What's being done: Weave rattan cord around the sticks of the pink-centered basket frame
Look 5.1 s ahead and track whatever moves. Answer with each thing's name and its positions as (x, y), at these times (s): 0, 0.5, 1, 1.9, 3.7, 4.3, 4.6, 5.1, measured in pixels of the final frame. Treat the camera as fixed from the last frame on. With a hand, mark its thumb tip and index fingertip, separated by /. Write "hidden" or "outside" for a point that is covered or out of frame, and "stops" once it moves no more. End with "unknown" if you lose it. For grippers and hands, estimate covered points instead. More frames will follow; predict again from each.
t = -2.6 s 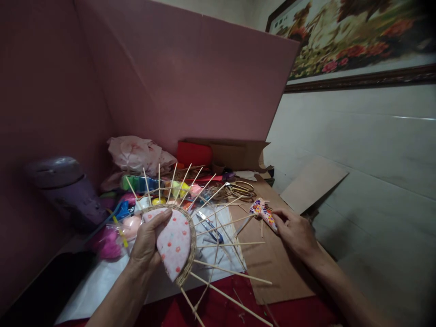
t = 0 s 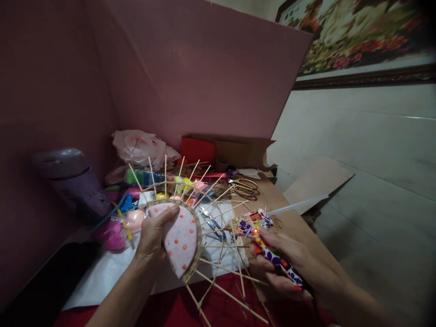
floral hot glue gun: (264, 238) (265, 238) (266, 239) (268, 241) (269, 212) (272, 218) stops
rattan cord: (237, 254) (237, 254) (237, 254) (237, 254) (237, 254) (236, 239) (235, 236) (232, 235)
left hand: (180, 210)/(176, 207) (180, 210)/(176, 208) (180, 210)/(176, 206) (180, 210)/(176, 207) (173, 207)/(168, 202) (175, 207)/(169, 205) (176, 208)/(172, 205) (177, 209)/(174, 205)
right hand: (258, 227)/(256, 251) (259, 229)/(254, 250) (258, 230)/(256, 251) (261, 232)/(258, 251) (271, 214)/(273, 214) (237, 236)/(236, 237) (237, 232)/(233, 229) (234, 233)/(231, 235)

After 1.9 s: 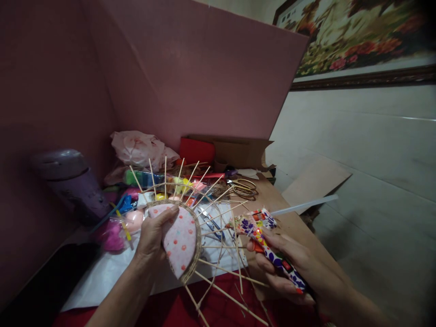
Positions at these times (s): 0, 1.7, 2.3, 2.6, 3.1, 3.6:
floral hot glue gun: (266, 240) (267, 212) (270, 218) stops
rattan cord: (237, 254) (237, 254) (234, 238) (233, 235) stops
left hand: (179, 210)/(175, 207) (172, 207)/(167, 203) (174, 208)/(168, 206) (175, 208)/(171, 205) (176, 209)/(173, 206) (178, 211)/(174, 208)
right hand: (259, 231)/(256, 250) (270, 213)/(272, 214) (236, 236)/(235, 237) (235, 231)/(232, 229) (233, 232)/(230, 235) (234, 234)/(231, 238)

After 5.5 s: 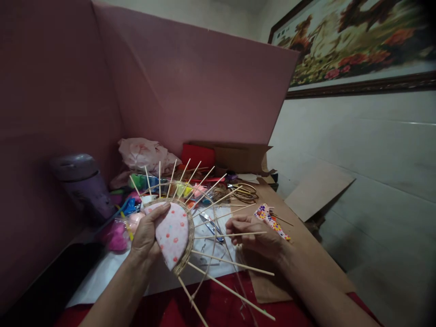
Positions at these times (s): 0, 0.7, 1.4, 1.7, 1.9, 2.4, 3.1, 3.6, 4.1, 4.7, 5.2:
pink-centered basket frame with sticks: (174, 233) (183, 238) stops
left hand: (172, 208)/(168, 204) (181, 213)/(179, 209) stops
right hand: (234, 223)/(229, 227) (227, 238)/(222, 235) (226, 238)/(224, 237) (225, 237)/(224, 239) (226, 236)/(225, 239) (226, 237)/(225, 235) (229, 238)/(227, 236) (227, 236)/(228, 236) (228, 238)/(227, 229) (228, 236)/(228, 232) (231, 239)/(222, 233)

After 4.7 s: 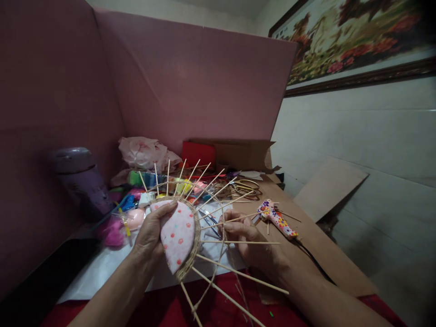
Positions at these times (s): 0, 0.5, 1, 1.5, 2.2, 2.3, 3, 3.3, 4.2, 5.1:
rattan cord: (223, 234) (222, 233) (221, 234) (223, 229) (227, 228) (226, 228) (223, 228) (222, 228) (224, 229) (253, 276)
right hand: (227, 228)/(227, 225) (230, 231)/(220, 226) (228, 232)/(225, 236) (232, 223)/(231, 220) (235, 211)/(242, 221) (233, 213)/(240, 225) (228, 226)/(222, 225) (229, 223)/(225, 221) (223, 219)/(223, 224) (259, 288)/(252, 284)

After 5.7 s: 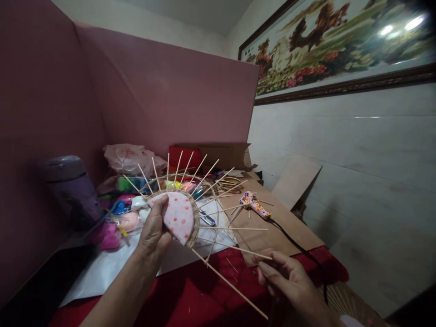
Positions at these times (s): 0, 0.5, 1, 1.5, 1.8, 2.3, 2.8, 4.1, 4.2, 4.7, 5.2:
rattan cord: (253, 258) (266, 232) (249, 224) (249, 227) (258, 268) (256, 266) (241, 246) (249, 258) (250, 258) (252, 260) (255, 259)
small green strip: hidden (271, 274) (271, 274) (271, 274) (271, 274) (271, 274) (271, 274) (271, 274) (271, 274) (259, 261) (248, 250)
small white wad: hidden hidden hidden (139, 202) (139, 202) (139, 202) hidden (232, 240) (232, 239) (232, 240) hidden
right hand: (258, 261)/(253, 263) (264, 230)/(264, 235) (242, 219)/(241, 223) (246, 220)/(246, 227) (256, 240)/(259, 252) (264, 269)/(268, 268) (246, 247)/(244, 250) (283, 228)/(282, 235) (303, 229)/(303, 238) (260, 261)/(256, 260) (256, 247)/(251, 250)

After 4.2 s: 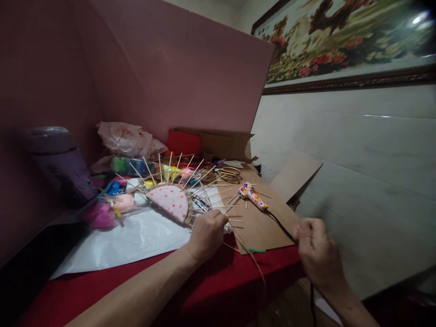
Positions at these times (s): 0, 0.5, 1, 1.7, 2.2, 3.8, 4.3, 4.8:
pink-centered basket frame with sticks: (171, 203) (171, 203) (171, 203) (171, 203) (171, 203) (171, 203) (170, 200) (184, 181)
rattan cord: (244, 246) (245, 248) (250, 248) (242, 249) (244, 246) (236, 230) (237, 231) (239, 206)
small green strip: (257, 251) (251, 244) (245, 237) hidden hidden hidden hidden hidden
small white wad: (228, 227) (228, 228) hidden hidden hidden (134, 191) (133, 183) (133, 183)
left hand: (221, 221)/(225, 226) (223, 220)/(226, 224) (238, 237)/(246, 237) (222, 222)/(226, 228) (227, 222)/(231, 221) (163, 194)/(157, 192) (175, 201)/(170, 196) (183, 180)/(183, 170)
right hand: (301, 223)/(299, 232) (254, 249)/(249, 248) (251, 237)/(246, 239) (277, 224)/(276, 226) unknown

